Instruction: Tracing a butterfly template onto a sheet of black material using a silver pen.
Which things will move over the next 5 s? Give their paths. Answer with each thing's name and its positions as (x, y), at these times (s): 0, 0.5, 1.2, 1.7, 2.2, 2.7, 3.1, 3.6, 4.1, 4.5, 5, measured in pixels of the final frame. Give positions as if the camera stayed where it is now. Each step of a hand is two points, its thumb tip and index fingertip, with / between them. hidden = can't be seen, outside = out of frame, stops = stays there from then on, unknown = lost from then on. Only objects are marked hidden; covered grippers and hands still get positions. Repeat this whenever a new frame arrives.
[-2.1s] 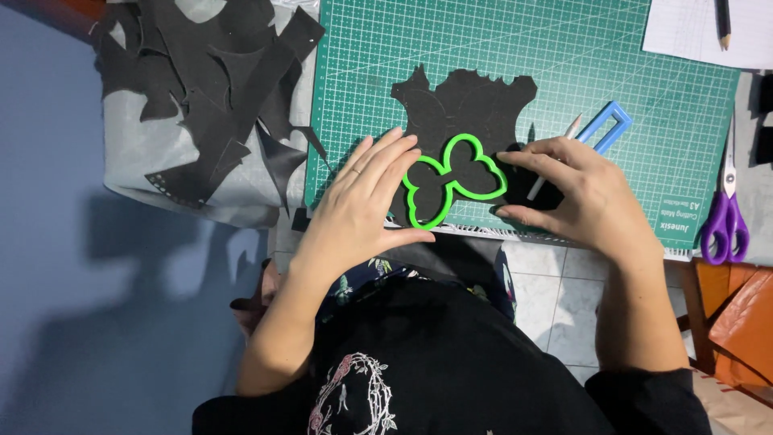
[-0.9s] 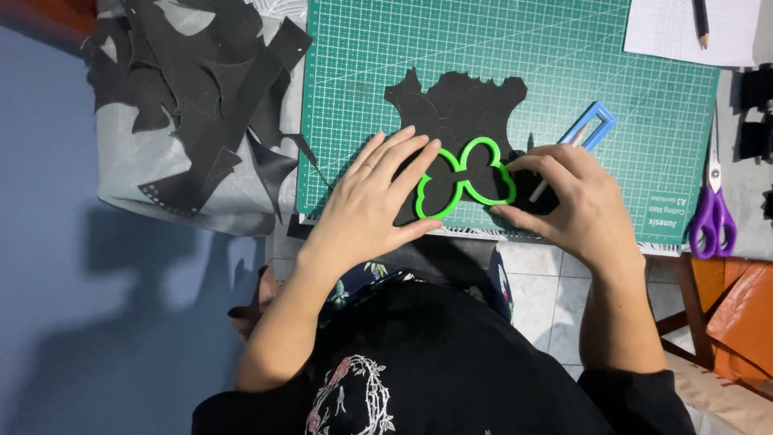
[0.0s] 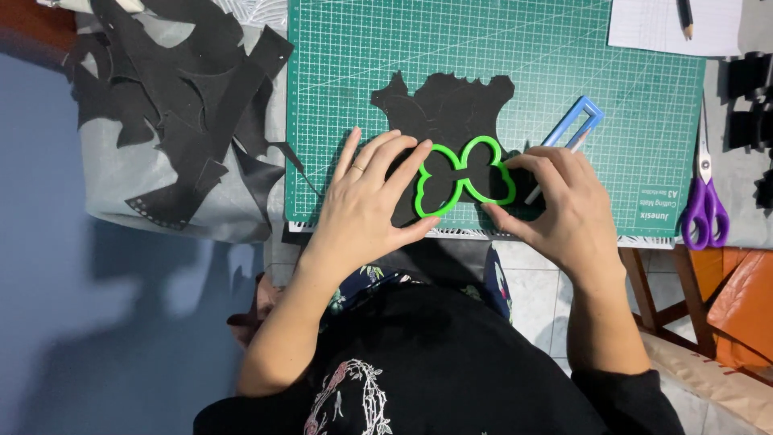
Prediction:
left hand: (434, 218)/(427, 142) (434, 210)/(429, 138) (434, 210)/(429, 139) (428, 211)/(428, 136) (431, 210)/(427, 136) (432, 205)/(429, 135) (433, 199)/(420, 125) (435, 198)/(425, 134) (432, 200)/(425, 137) stops

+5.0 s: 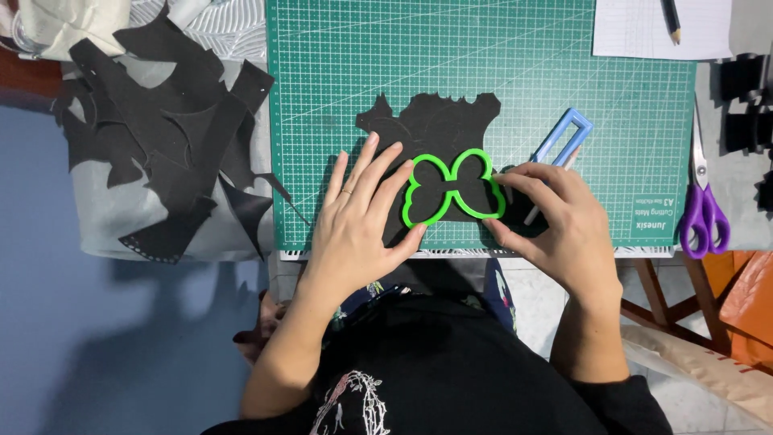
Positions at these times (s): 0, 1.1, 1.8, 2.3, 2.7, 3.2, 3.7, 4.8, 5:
silver pen: (552, 186) (580, 180) (546, 156) (545, 151) (546, 153) (568, 164) (556, 237) (451, 219) (450, 217)
left hand: (421, 226)/(411, 165) (432, 224)/(413, 165) (430, 224)/(416, 161) (417, 230)/(423, 159) (426, 228)/(434, 156) stops
right hand: (489, 224)/(502, 178) (508, 210)/(526, 161) (472, 218)/(484, 143) (471, 215)/(481, 145) (475, 213)/(482, 145) (519, 194)/(532, 161) (533, 233)/(519, 204) (441, 228)/(435, 217) (440, 226)/(433, 215)

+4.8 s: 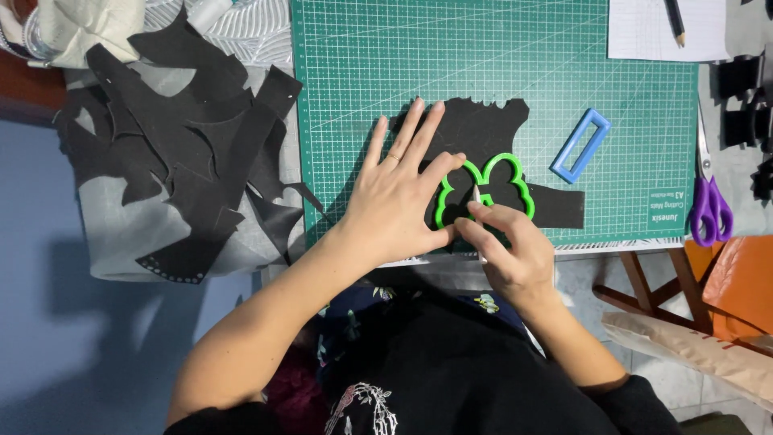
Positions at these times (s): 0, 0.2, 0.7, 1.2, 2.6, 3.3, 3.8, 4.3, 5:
silver pen: (479, 220) (479, 218) (481, 217) (474, 207) (490, 203) (498, 189) (502, 188) (503, 190) (494, 202)
right hand: (469, 230)/(463, 218) (467, 228)/(462, 217) (470, 224)/(464, 213) (469, 217)/(462, 205) (481, 206)/(474, 201) (500, 187)/(486, 191) (503, 185)/(492, 190) (504, 187)/(493, 192) (490, 204)/(480, 206)

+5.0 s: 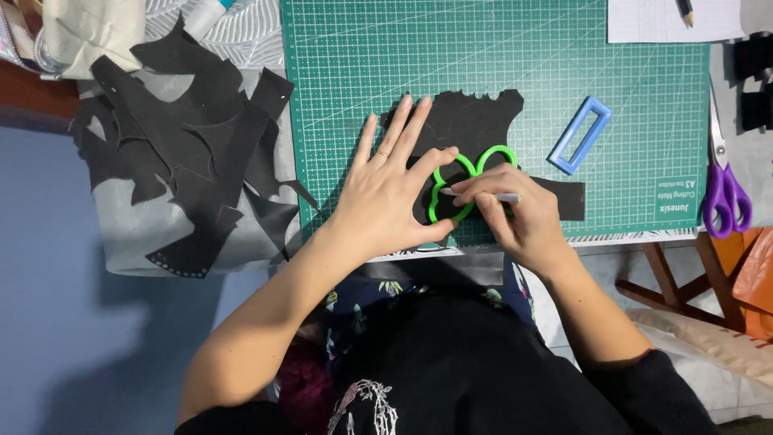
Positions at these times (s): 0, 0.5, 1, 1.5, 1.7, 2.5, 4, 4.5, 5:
silver pen: (479, 195) (482, 195) (477, 200) (477, 201) (474, 207) (470, 202) (469, 169) (474, 154) (530, 177)
left hand: (448, 223)/(453, 153) (448, 223)/(454, 152) (447, 219)/(454, 149) (446, 220)/(452, 149) (444, 221)/(452, 149) (450, 218)/(453, 149) (447, 221)/(434, 166) (447, 221)/(444, 159) (444, 224)/(449, 153)
right hand: (476, 196)/(466, 199) (479, 193)/(468, 196) (474, 201)/(467, 203) (473, 202)/(466, 204) (470, 207)/(464, 212) (467, 201)/(465, 212) (463, 172)/(460, 176) (468, 146)/(467, 158) (510, 176)/(540, 164)

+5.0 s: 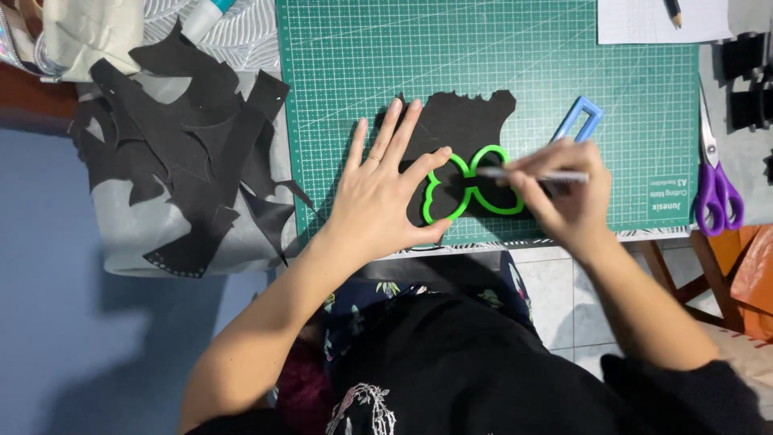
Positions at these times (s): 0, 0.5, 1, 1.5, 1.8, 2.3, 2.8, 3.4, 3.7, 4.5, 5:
silver pen: (531, 174) (515, 189) (511, 188) (523, 174) (517, 172) (516, 173) (570, 163) (561, 153) (555, 148) (588, 136) (540, 161)
left hand: (446, 222)/(450, 151) (447, 222)/(449, 152) (448, 221)/(449, 151) (447, 221)/(449, 153) (446, 222)/(450, 152) (447, 221)/(451, 151) (449, 219)/(452, 150) (448, 220)/(453, 152) (489, 206)/(496, 143) (497, 211)/(499, 144) (499, 209)/(502, 142)
right hand: (511, 174)/(542, 161) (494, 182)/(518, 185) (493, 184)/(514, 186) (506, 172)/(534, 168) (498, 170)/(526, 163) (497, 170)/(523, 166) (521, 194)/(524, 147) (509, 222)/(506, 144) (508, 220)/(503, 141) (579, 179)/(546, 147) (522, 169)/(546, 156)

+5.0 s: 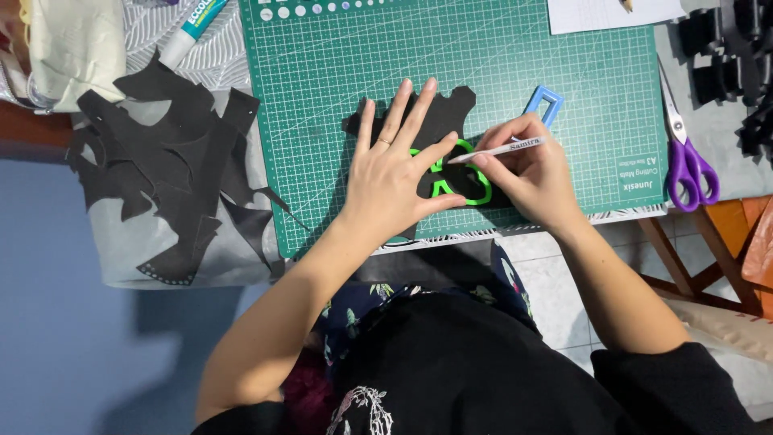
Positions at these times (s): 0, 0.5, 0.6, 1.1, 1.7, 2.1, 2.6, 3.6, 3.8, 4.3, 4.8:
silver pen: (495, 151) (484, 155) (483, 156) (489, 165) (480, 156) (479, 150) (485, 128) (506, 178) (506, 181) (500, 192) (514, 190)
right hand: (480, 161)/(500, 146) (463, 161)/(484, 152) (461, 162)/(482, 153) (467, 154)/(480, 156) (459, 147)/(472, 146) (470, 151)/(479, 142) (466, 150)/(480, 135) (486, 166)/(503, 170) (483, 174)/(502, 177) (478, 177)/(491, 182) (490, 180)/(506, 184)

